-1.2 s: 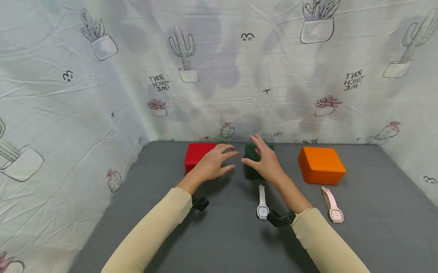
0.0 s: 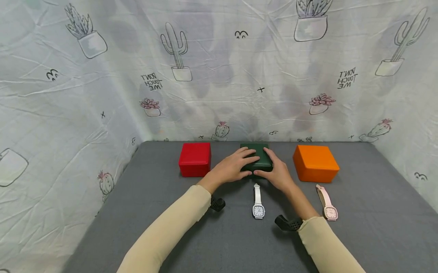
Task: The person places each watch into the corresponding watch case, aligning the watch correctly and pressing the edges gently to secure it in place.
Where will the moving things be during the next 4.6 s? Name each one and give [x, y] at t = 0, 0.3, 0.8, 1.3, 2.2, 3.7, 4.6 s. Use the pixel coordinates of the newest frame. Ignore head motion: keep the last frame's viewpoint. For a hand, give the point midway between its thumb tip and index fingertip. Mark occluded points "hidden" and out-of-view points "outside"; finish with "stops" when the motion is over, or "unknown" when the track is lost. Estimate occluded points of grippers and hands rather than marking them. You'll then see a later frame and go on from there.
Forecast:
left hand: [254, 167] [254, 167] [254, 165] [255, 162] [256, 165] [257, 151] [257, 145]

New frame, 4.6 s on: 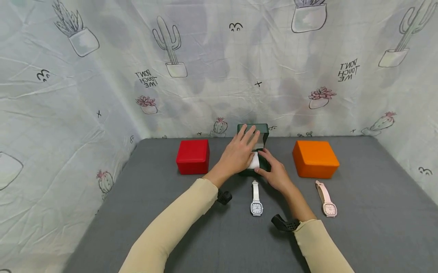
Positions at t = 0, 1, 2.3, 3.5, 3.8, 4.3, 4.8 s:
white watch cushion: [253, 161] [252, 160] [253, 157] [241, 164] stops
left hand: [255, 142] [253, 159] [253, 159] [242, 169] stops
right hand: [256, 161] [256, 161] [257, 161] [256, 159] [257, 162] [254, 179] [249, 199]

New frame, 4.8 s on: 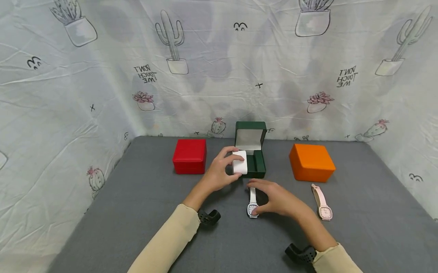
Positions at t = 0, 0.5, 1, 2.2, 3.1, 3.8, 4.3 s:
white wristwatch: [253, 206] [254, 205] [252, 193] [258, 186] [264, 171] [271, 168] [267, 172]
white watch cushion: [240, 162] [240, 164] [244, 168] [246, 176] [253, 166] [254, 165] [259, 173]
left hand: [240, 168] [241, 169] [245, 174] [246, 181] [255, 173] [254, 172] [257, 180]
right hand: [247, 201] [248, 209] [256, 200] [256, 190] [265, 163] [269, 161] [267, 165]

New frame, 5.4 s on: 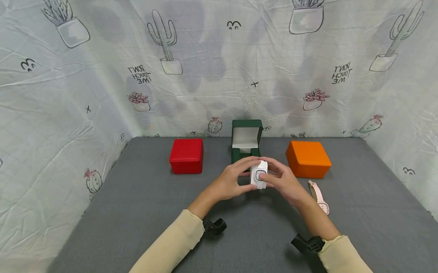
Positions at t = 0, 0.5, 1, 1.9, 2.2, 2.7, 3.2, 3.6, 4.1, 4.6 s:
white wristwatch: [261, 175] [261, 175] [259, 175] [252, 158] [252, 158] [250, 160] [250, 160] [250, 160] stops
white watch cushion: [258, 175] [259, 175] [257, 175] [250, 160] stops
left hand: [257, 176] [259, 179] [257, 178] [249, 160] [249, 159] [249, 160] [249, 158] [248, 152] [245, 136] [249, 137]
right hand: [259, 167] [259, 166] [258, 167] [251, 154] [252, 155] [251, 156] [256, 160] stops

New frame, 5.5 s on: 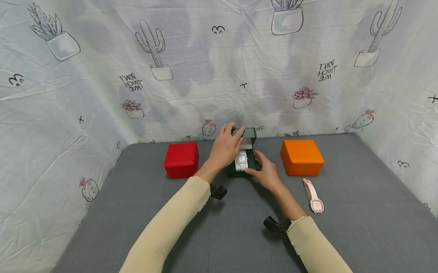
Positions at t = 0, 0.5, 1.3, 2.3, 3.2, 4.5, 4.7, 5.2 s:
left hand: [242, 133] [244, 139] [247, 157] [247, 161] [254, 162] [295, 163] [300, 163] [305, 163]
right hand: [249, 160] [249, 160] [250, 158] [251, 158] [270, 158] [311, 155] stops

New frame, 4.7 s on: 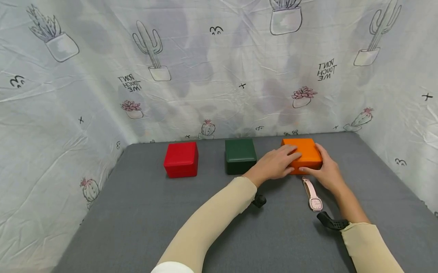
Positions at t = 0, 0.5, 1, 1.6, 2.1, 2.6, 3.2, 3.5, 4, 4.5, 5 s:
left hand: [298, 164] [303, 164] [306, 163] [305, 160] [305, 157] [306, 158] [312, 167] [311, 164] [307, 153] [308, 144] [306, 146]

